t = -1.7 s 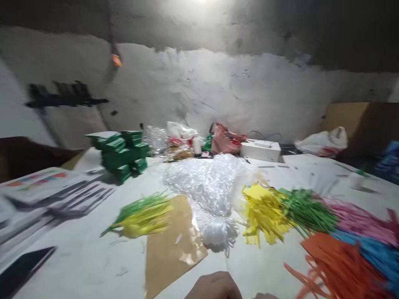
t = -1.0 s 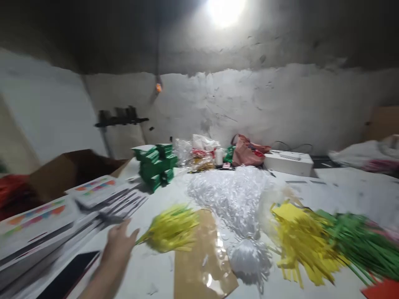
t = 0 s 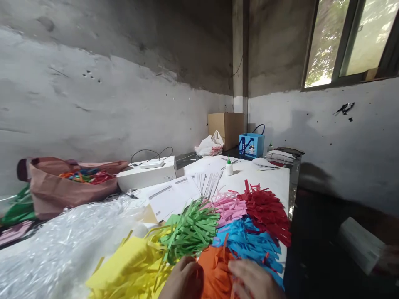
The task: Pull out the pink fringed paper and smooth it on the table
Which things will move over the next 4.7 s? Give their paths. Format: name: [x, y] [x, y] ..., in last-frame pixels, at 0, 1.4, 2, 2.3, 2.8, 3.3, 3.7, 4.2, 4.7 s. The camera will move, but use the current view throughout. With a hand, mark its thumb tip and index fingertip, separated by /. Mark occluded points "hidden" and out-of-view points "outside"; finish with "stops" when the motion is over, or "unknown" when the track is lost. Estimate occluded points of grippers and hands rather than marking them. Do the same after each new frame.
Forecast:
pink fringed paper sheet: hidden [197, 192] [204, 230] [202, 243] [194, 249] [190, 255] [190, 261] [186, 256] [185, 259]
stack of pink fringed paper: [228, 207] [203, 199] [213, 234] [211, 247] [207, 248] [210, 231] stops
left hand: [201, 274]/[203, 278] [191, 177]/[193, 180] [191, 210]/[196, 213] [194, 234]/[198, 225] [187, 240]/[193, 235] [182, 248]/[186, 259] [178, 252]/[185, 259] [179, 252]/[185, 257] [179, 253]/[185, 262]
right hand: [234, 283]/[223, 268] [222, 188]/[218, 177] [201, 216]/[193, 214] [194, 231]/[191, 233] [186, 241]/[183, 245] [184, 255]/[186, 256] [180, 250]/[185, 250] [179, 267]/[180, 268] [185, 259]/[181, 267]

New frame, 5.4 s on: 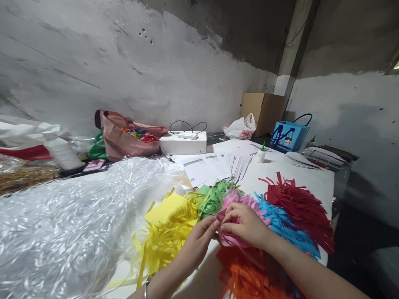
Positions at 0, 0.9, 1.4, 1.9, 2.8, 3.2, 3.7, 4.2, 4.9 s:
pink fringed paper sheet: [227, 229] [228, 232] [230, 234] [229, 233] [228, 229] [229, 231] [237, 232] [231, 215] [255, 212]
stack of pink fringed paper: [244, 208] [243, 207] [243, 208] [243, 207] [238, 206] [238, 204] [238, 208] [259, 186] [226, 203]
left hand: [224, 220]/[229, 226] [224, 222]/[226, 233] [225, 222]/[229, 232] [225, 223]/[230, 230] [222, 224]/[226, 229] [220, 226]/[224, 232] [225, 232]/[232, 236] [202, 202]/[201, 206] [266, 245]/[251, 174]
right hand: [222, 228]/[220, 230] [222, 229]/[222, 230] [223, 227]/[222, 229] [224, 225]/[224, 230] [234, 218]/[234, 221] [228, 223]/[219, 217] [235, 206]/[230, 211] [278, 169]/[279, 171] [294, 219]/[277, 220]

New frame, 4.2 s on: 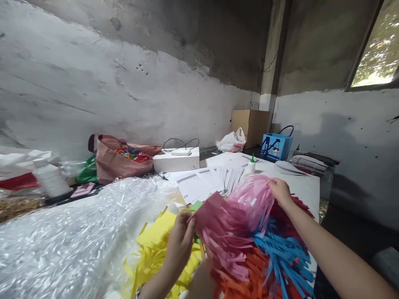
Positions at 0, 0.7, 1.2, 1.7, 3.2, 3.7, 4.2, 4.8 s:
pink fringed paper sheet: [221, 228] [238, 221] hidden hidden outside outside outside outside
stack of pink fringed paper: [252, 198] [219, 219] stops
left hand: [194, 218]/[194, 222] [246, 249]/[233, 187] unknown
right hand: [265, 179]/[267, 181] [269, 223]/[257, 226] outside outside unknown

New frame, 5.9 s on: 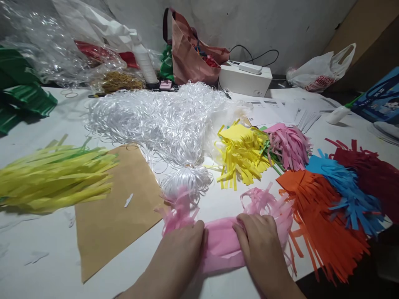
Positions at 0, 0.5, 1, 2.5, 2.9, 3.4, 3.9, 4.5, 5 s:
pink fringed paper sheet: [221, 241] [226, 245] [216, 247] [223, 245] [225, 245] [219, 242] [224, 234] [225, 246] [224, 245]
left hand: [195, 233]/[197, 250] [200, 228]/[201, 246] [184, 231]/[193, 233] [198, 241]/[201, 255] [201, 233]/[200, 248] [186, 257]/[205, 243] [228, 259]/[231, 261] [207, 250]/[211, 257] [215, 264]/[221, 262]
right hand: [241, 221]/[237, 220] [241, 284]/outside [240, 254]/[224, 244] [247, 234]/[242, 242] [245, 226]/[239, 225] [239, 246]/[226, 242] [244, 255]/[230, 251] [241, 249]/[235, 244] [245, 260]/[231, 249]

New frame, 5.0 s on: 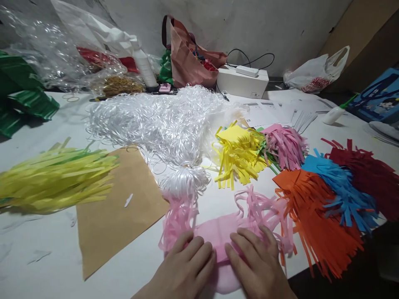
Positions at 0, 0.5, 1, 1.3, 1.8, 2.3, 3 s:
left hand: [212, 261]/[217, 259] [208, 266]/[215, 260] [202, 247]/[206, 259] [211, 253]/[218, 259] [212, 252]/[216, 261] [205, 250]/[213, 255] [216, 240]/[216, 249]
right hand: [241, 256]/[227, 247] [243, 257]/[236, 255] [242, 236]/[242, 247] [235, 251]/[228, 254] [231, 251]/[226, 258] [244, 243]/[238, 249] [234, 247]/[226, 251]

